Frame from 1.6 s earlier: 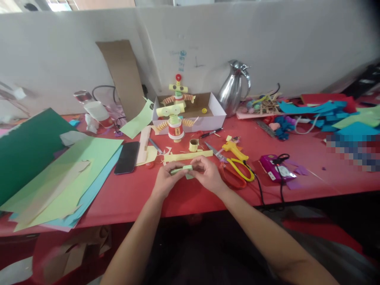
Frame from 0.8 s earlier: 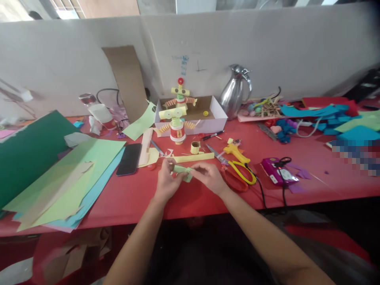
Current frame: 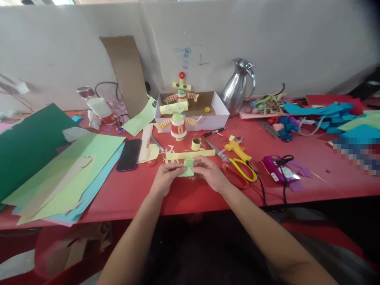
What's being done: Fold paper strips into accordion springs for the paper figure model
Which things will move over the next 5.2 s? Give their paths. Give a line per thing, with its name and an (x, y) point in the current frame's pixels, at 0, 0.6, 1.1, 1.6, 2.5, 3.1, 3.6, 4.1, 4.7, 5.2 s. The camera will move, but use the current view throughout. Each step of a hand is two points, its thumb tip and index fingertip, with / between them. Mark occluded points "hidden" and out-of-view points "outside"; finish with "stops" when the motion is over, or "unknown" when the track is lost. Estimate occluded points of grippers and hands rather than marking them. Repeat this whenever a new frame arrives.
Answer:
left hand: (186, 169)/(187, 166) (184, 169)/(186, 168) (188, 171)/(188, 168) (189, 162)/(187, 162) (187, 167)/(186, 164) (186, 169)/(188, 164) (185, 170)/(190, 167) (188, 168)/(186, 165) (192, 172)/(190, 164) (188, 169)/(189, 168)

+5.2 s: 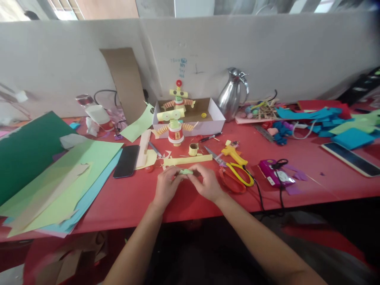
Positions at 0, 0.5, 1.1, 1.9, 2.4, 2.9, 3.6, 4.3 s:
green paper accordion spring: (186, 172) (190, 172) (189, 171) (171, 175) (177, 174) (179, 174) (185, 177) (189, 183)
red and yellow scissors: (229, 169) (229, 169) (229, 169) (229, 174) (231, 197) (226, 200) (218, 205) (234, 188)
left hand: (186, 175)/(187, 174) (195, 179)/(191, 172) (188, 176)/(187, 174) (172, 176)/(172, 177) (175, 174)/(176, 172) (178, 175)/(178, 173) (185, 181)/(183, 179) (193, 182)/(191, 178)
right hand: (189, 175)/(189, 174) (192, 175)/(193, 175) (189, 177)/(190, 177) (234, 185)/(230, 174) (228, 221)/(228, 185) unknown

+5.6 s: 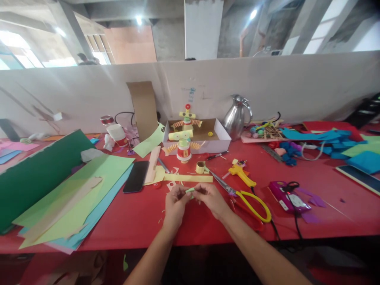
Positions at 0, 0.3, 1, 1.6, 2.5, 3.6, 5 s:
yellow hot glue gun: (240, 173) (240, 173) (240, 173) (251, 162) (222, 203) (246, 170) (245, 178)
left hand: (192, 192)/(190, 192) (193, 192)/(191, 193) (193, 193)/(188, 182) (195, 195)/(191, 186) (198, 199)/(194, 190) (196, 199)/(190, 189) (197, 200)/(193, 186)
right hand: (190, 191)/(192, 194) (191, 191)/(193, 194) (213, 177)/(210, 176) (250, 171)/(256, 163) (216, 213)/(218, 215) (244, 176)/(250, 168) (196, 192)/(196, 185)

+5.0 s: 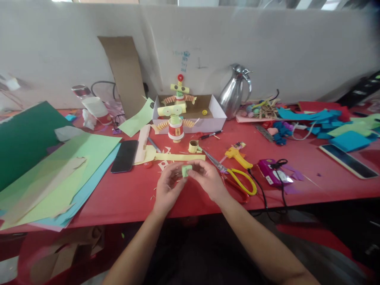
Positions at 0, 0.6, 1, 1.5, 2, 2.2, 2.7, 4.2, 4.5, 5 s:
green paper accordion spring: (186, 170) (181, 169) (181, 171) (184, 167) (181, 164) (181, 165) (182, 164) (180, 167) (182, 168) (181, 165)
left hand: (187, 179)/(183, 165) (176, 170)/(180, 169) (174, 171)/(181, 169) (178, 169)/(179, 159) (180, 169)/(179, 158) (181, 169)/(180, 159) (177, 164)/(182, 160) (179, 174)/(175, 160) (182, 175)/(180, 160) (182, 171)/(181, 159)
right hand: (187, 171)/(186, 164) (181, 171)/(183, 170) (181, 175)/(180, 169) (187, 169)/(183, 169) (182, 169)/(182, 162) (183, 168)/(183, 163) (184, 165)/(185, 167) (184, 173)/(184, 161) stops

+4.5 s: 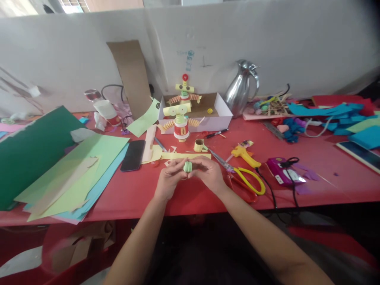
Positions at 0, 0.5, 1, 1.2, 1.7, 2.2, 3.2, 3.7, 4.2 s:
green paper accordion spring: (188, 166) (186, 163) (187, 165) (186, 167) (188, 170) (188, 168) (113, 147) stops
left hand: (188, 173)/(186, 159) (188, 170)/(187, 158) (186, 168)/(184, 160) (183, 167)/(184, 161) (186, 171)/(184, 162) (188, 173)/(187, 168) (99, 157)/(95, 155) (118, 149)/(115, 142) unknown
right hand: (188, 173)/(188, 163) (188, 166)/(189, 161) (189, 167)/(190, 164) (186, 178)/(186, 157) (185, 178)/(181, 163) (189, 170)/(189, 167) (248, 173)/(245, 164) (256, 164)/(252, 159) (251, 160)/(245, 153)

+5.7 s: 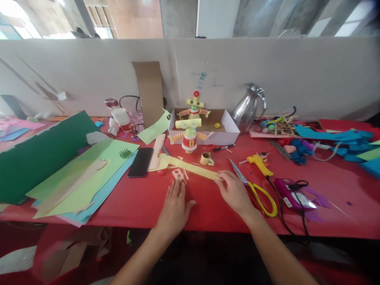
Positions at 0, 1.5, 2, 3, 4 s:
long yellow paper strip: (194, 169) (191, 183) (189, 181) (186, 195) (182, 185)
pale paper cutout scraps: (179, 174) (180, 165) stops
left hand: (191, 197)/(186, 179) (183, 177)/(180, 178) (183, 180)/(180, 173) (163, 177)/(161, 175) (166, 178)/(165, 182)
right hand: (218, 179)/(216, 180) (208, 195)/(210, 199) (213, 195)/(208, 196) (200, 204)/(195, 204) (203, 184)/(203, 179)

